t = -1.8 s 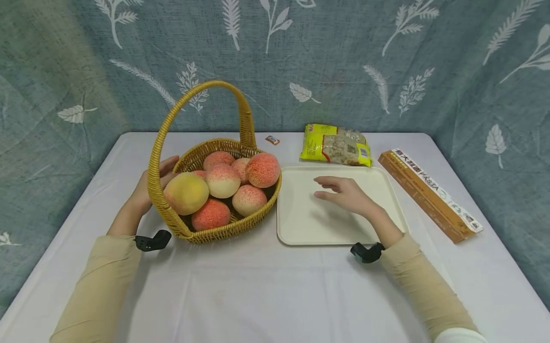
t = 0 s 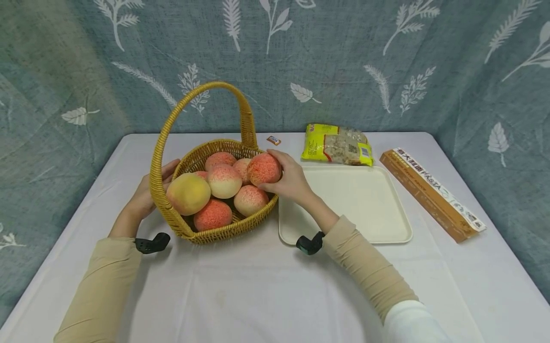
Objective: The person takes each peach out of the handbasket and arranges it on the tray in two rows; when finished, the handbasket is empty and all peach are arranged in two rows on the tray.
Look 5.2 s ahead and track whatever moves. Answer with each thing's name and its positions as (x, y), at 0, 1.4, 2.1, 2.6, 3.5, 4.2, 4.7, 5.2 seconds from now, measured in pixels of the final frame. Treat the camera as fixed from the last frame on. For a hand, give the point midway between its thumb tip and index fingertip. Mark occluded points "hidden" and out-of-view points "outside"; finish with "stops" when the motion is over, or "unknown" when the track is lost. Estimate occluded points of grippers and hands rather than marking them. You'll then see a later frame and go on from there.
red speckled peach: (265, 171) (264, 171) (271, 157) (294, 148) (303, 159) (297, 170) (291, 170) (291, 170)
right hand: (253, 167) (253, 169) (262, 156) (282, 147) (291, 157) (285, 168) stops

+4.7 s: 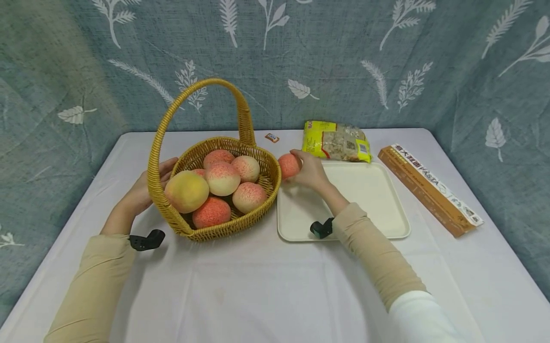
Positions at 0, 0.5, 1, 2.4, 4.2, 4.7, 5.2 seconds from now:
cream and pink peach: (223, 178) (223, 178) (223, 178) (222, 179) (228, 174) (246, 165) (269, 159)
right hand: (277, 166) (280, 164) (272, 153) (209, 171) (216, 170) (232, 161) (256, 155)

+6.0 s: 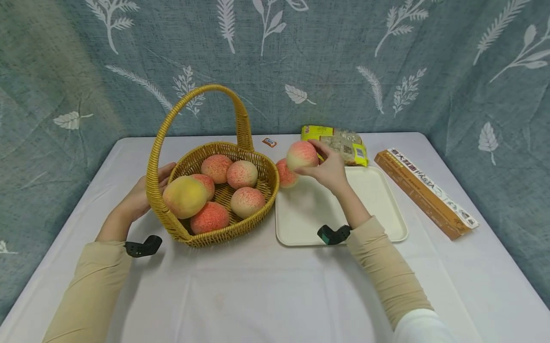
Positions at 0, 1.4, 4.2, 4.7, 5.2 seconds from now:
cream and pink peach: (302, 158) hidden (317, 172) stops

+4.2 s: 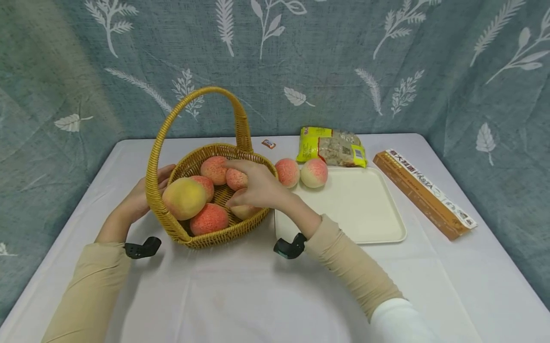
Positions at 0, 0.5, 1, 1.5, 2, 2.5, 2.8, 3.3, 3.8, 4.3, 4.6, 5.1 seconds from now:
large yellow peach: (184, 198) (185, 199) (178, 203) (191, 193) (196, 190) (206, 180) (217, 177) (244, 170) (269, 167) (298, 162) (314, 161) (335, 156)
right hand: (216, 184) (182, 196) (159, 202) (182, 190) (190, 188) (199, 176) (209, 174) (238, 167) (262, 163) (290, 158) (306, 158) (327, 156)

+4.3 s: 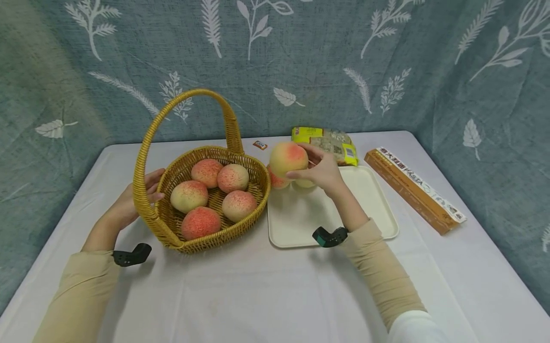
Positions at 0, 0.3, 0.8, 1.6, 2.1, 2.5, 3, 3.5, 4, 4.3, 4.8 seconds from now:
large yellow peach: (289, 162) (305, 161) (326, 155) (339, 161) (336, 168) stops
right hand: (281, 159) (297, 158) (318, 155) (329, 160) (326, 166) (324, 167) (327, 172) (327, 172) (327, 171) (324, 162) (274, 165)

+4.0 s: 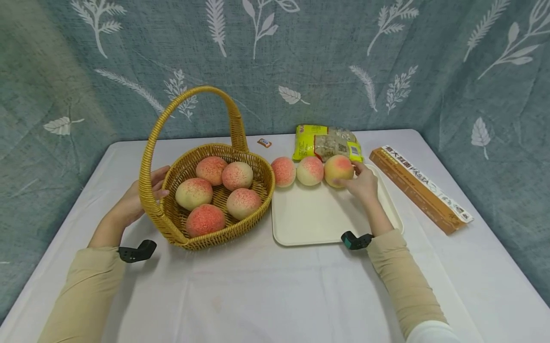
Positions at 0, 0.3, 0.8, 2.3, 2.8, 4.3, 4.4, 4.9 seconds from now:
cream and pink peach: (244, 204) (244, 204) (244, 204) (242, 203) (243, 203) (285, 173) (295, 174) (331, 177)
right hand: (331, 169) (329, 161) (278, 163) (228, 199) (228, 200) (276, 171) (285, 171) (321, 174)

